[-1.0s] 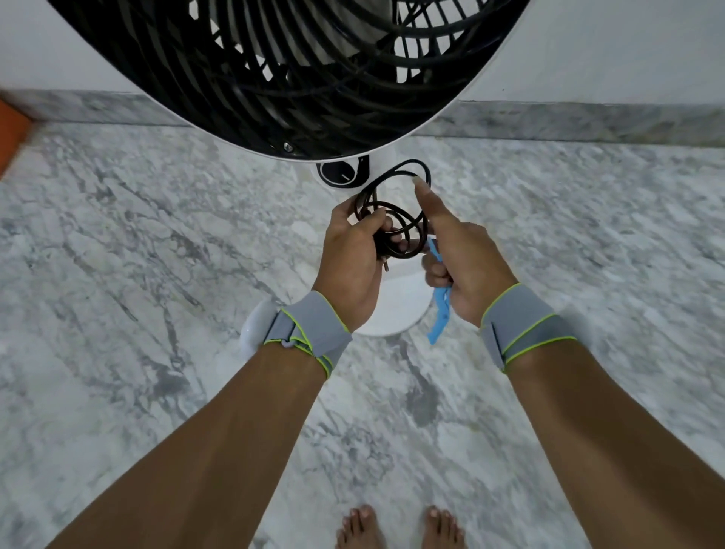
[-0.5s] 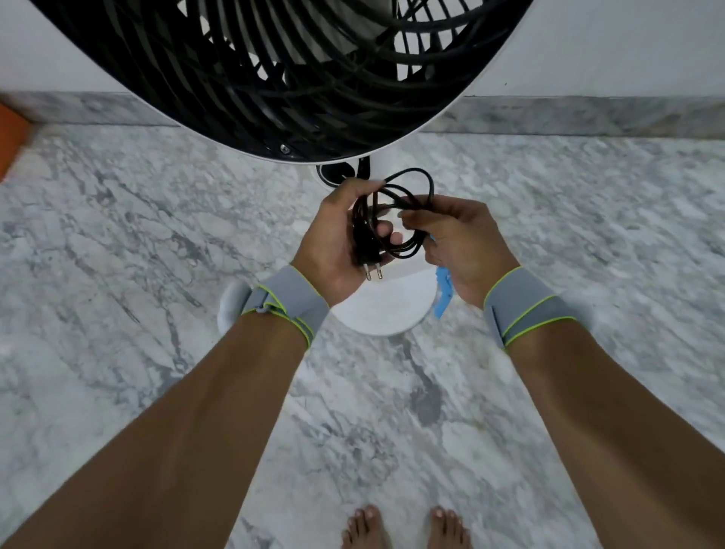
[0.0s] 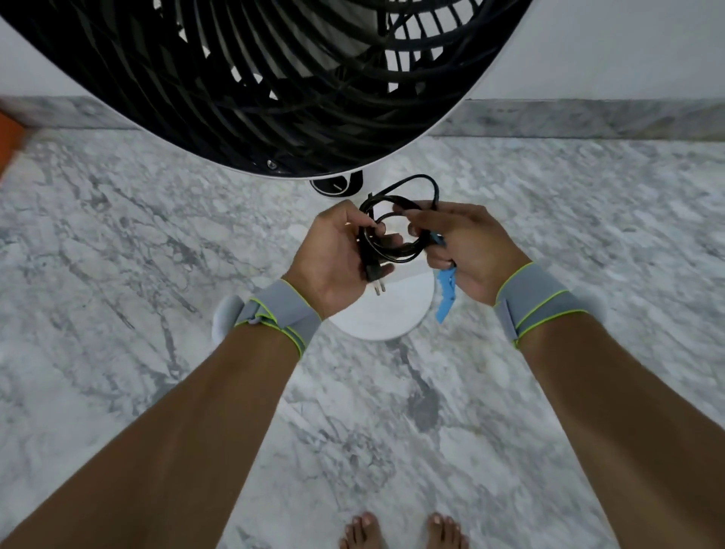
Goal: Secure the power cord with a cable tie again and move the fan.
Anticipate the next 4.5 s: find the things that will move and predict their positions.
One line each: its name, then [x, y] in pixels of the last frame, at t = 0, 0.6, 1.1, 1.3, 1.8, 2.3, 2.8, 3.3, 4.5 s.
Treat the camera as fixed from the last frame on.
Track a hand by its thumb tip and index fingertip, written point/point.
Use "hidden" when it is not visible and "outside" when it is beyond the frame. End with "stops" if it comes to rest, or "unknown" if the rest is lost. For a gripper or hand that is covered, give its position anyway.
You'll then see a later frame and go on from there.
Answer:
blue cable tie: [446, 283] [463, 275] [441, 282] [449, 259] [408, 213] [402, 226] [413, 219] [370, 208] [383, 215]
left hand: [377, 223]/[384, 232] [389, 221]/[394, 225] [364, 186]/[367, 219] [366, 189]/[361, 225] [359, 189]/[374, 220] [358, 192]/[367, 221] [342, 200]/[365, 224] [340, 210]/[376, 229] [384, 242]/[381, 226]
right hand: [408, 217]/[398, 215] [405, 226]/[403, 213] [397, 218]/[392, 205] [447, 187]/[433, 201] [477, 147]/[431, 192] [452, 207]/[468, 156] [472, 214]/[458, 230] [435, 191]/[427, 199] [407, 210]/[388, 217]

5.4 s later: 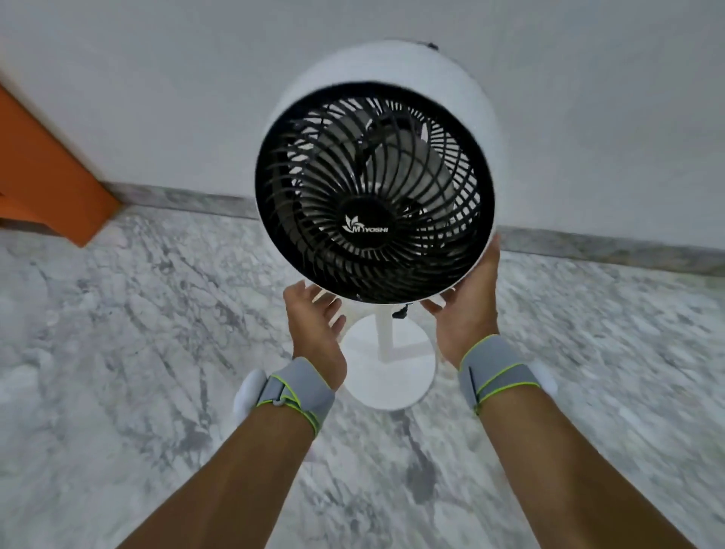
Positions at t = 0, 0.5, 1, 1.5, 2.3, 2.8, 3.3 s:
white pedestal fan with black grille: [377, 204] [376, 205] [237, 128] [45, 59] outside outside outside
coiled black power cord: [401, 311] [395, 311] [268, 232] [48, 129] outside outside outside
blue cable tie: hidden hidden [270, 220] [48, 125] outside outside outside
left hand: [307, 281]/[331, 282] [263, 144]/[305, 171] [76, 61]/[139, 94] outside unknown
right hand: [487, 231]/[442, 229] [488, 150]/[462, 172] [298, 17]/[305, 65] outside/[80, 7] outside outside outside

